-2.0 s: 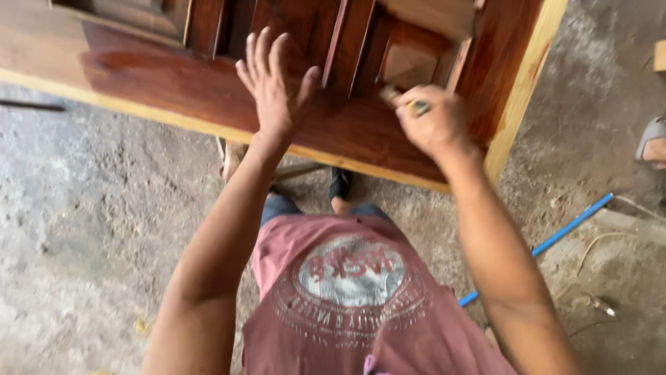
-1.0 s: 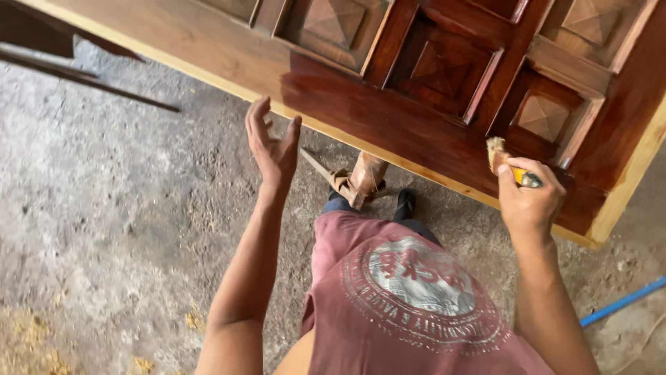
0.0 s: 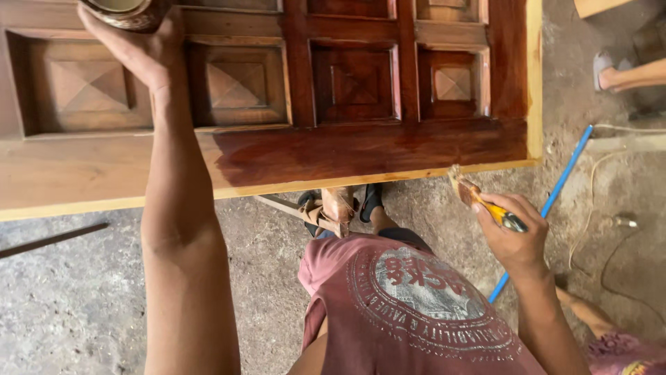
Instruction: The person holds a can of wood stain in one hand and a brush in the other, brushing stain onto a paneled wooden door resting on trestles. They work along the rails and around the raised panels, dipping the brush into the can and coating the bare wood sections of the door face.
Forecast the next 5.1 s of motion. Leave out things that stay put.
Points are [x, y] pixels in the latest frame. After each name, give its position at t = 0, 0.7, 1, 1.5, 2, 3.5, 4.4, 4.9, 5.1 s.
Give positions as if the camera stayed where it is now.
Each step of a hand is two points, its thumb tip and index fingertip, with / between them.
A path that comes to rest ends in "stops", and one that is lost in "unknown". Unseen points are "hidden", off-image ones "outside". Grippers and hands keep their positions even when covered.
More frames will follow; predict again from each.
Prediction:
yellow-handled paintbrush: [484, 203] [479, 124] [428, 86] [444, 117] [361, 142] [406, 29] [499, 13] [428, 57] [442, 54]
open can of wood stain: [123, 8] [219, 90] [297, 150] [342, 145] [343, 142] [349, 154] [363, 150] [375, 143] [376, 143]
left hand: outside [262, 106]/[175, 82] [322, 169]/[272, 136] [354, 167]/[306, 130] [362, 164]/[309, 126] [369, 161]/[320, 151] [381, 160]/[335, 146] [389, 153]/[346, 140] [387, 152]/[349, 137]
right hand: [479, 206]/[487, 195] [472, 118]/[477, 117] [420, 76]/[424, 77] [439, 113]/[444, 112] [347, 140]/[354, 135] [399, 25]/[402, 29] [481, 9]/[479, 19] [428, 57]/[430, 58] [429, 75]/[431, 75]

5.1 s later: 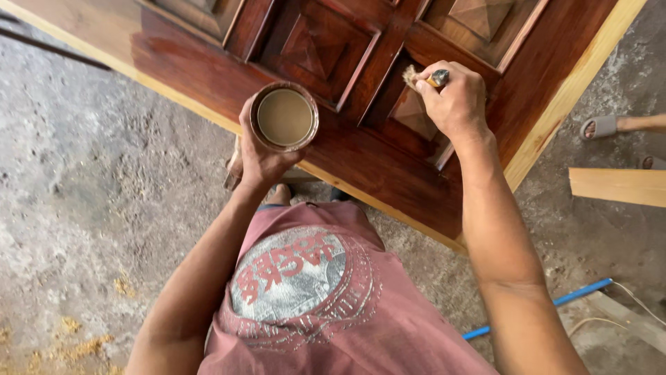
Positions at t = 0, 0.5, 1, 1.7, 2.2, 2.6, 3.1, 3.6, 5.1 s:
yellow-handled paintbrush: [427, 80] [419, 118] [434, 140] [405, 205] [370, 122] [364, 87] [358, 50] [478, 177] [462, 85]
open can of wood stain: [284, 118] [285, 118] [284, 120] [277, 116] [287, 100] [287, 100] [287, 100] [278, 107] [284, 103]
left hand: [304, 139]/[260, 94] [307, 138]/[259, 95] [302, 144]/[260, 98] [287, 154]/[257, 90] outside outside [95, 158]/[5, 140] [286, 147]/[251, 78] [302, 130]/[263, 72]
right hand: [402, 94]/[406, 96] [421, 112]/[422, 113] [430, 137]/[434, 136] [393, 209]/[402, 210] [363, 113]/[365, 111] unknown

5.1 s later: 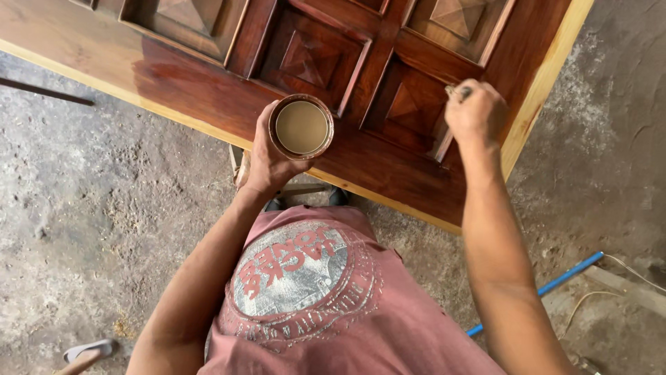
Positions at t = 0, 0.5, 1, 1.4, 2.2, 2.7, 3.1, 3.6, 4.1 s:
yellow-handled paintbrush: [457, 94] [442, 114] [459, 115] [428, 114] [426, 125] [435, 103] [456, 87] [457, 91] [437, 80]
right hand: [458, 83]/[454, 90] [452, 115]/[455, 115] [448, 124]/[447, 128] [445, 126]/[446, 127] [420, 135]/[424, 136] [445, 107]/[444, 108] [459, 93]/[455, 91] [453, 84]/[458, 85] [436, 83]/[438, 79]

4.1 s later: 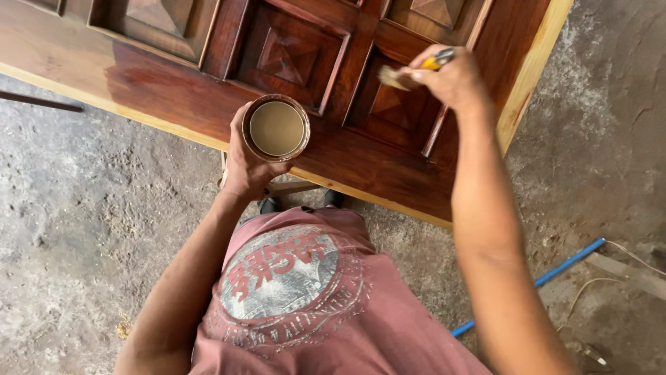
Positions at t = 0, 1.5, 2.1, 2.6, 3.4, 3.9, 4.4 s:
yellow-handled paintbrush: [418, 70] [340, 68] [436, 188] [501, 259] outside [571, 136] [579, 24]
open can of wood stain: [276, 128] [274, 129] [272, 125] [291, 135] [499, 176] [524, 130] [501, 103]
left hand: [294, 156]/[252, 103] [291, 154]/[246, 107] [303, 146]/[249, 111] [321, 159]/[270, 125] [515, 192]/[480, 168] [533, 142]/[504, 126] [519, 97]/[480, 114]
right hand: [418, 73]/[419, 68] [338, 67]/[337, 67] [431, 187]/[436, 184] [497, 256]/[506, 252] outside [555, 143]/[558, 132] [577, 25]/[569, 17]

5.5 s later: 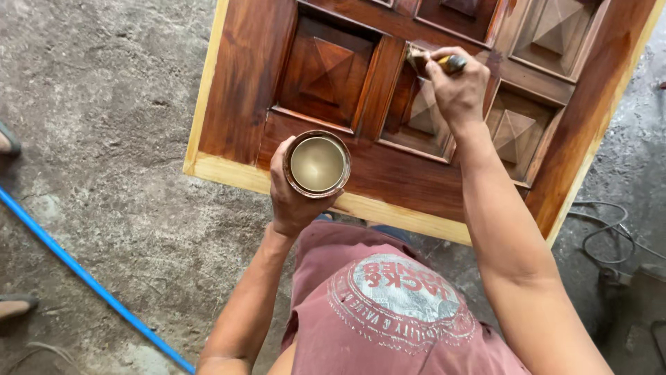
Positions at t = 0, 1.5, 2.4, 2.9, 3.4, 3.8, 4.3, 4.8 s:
yellow-handled paintbrush: [435, 63] [419, 137] [446, 145] [433, 139] [465, 106] [463, 110] [419, 143] [422, 104]
open can of wood stain: [317, 164] [309, 174] [342, 173] [349, 172] [347, 174] stops
left hand: [344, 186]/[287, 142] [340, 198]/[278, 155] [365, 192]/[313, 151] [369, 187]/[322, 149] [367, 190]/[320, 149] stops
right hand: [425, 67]/[426, 64] [419, 138]/[420, 133] [433, 138]/[440, 140] [440, 141]/[447, 140] [459, 112]/[462, 115] [460, 109]/[457, 109] [424, 144]/[425, 139] [418, 100]/[420, 103]

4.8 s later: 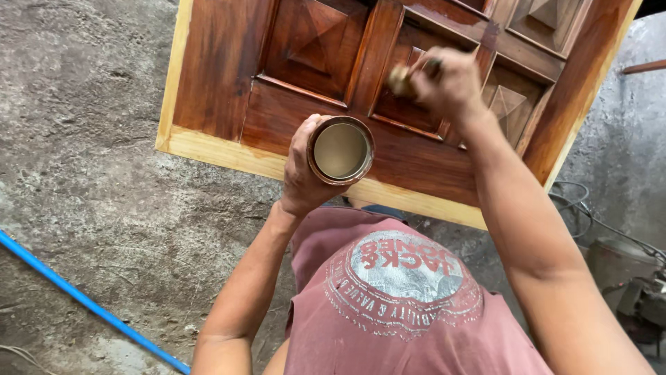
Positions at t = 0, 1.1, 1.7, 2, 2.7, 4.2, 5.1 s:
yellow-handled paintbrush: [416, 74] [425, 36] [425, 17] [422, 33] [465, 31] [469, 64] [494, 50]
right hand: [412, 69]/[415, 73] [420, 51]/[417, 45] [426, 17]/[435, 12] [424, 49]/[423, 46] [459, 44]/[458, 37] [458, 73]/[457, 69] [487, 59]/[487, 54]

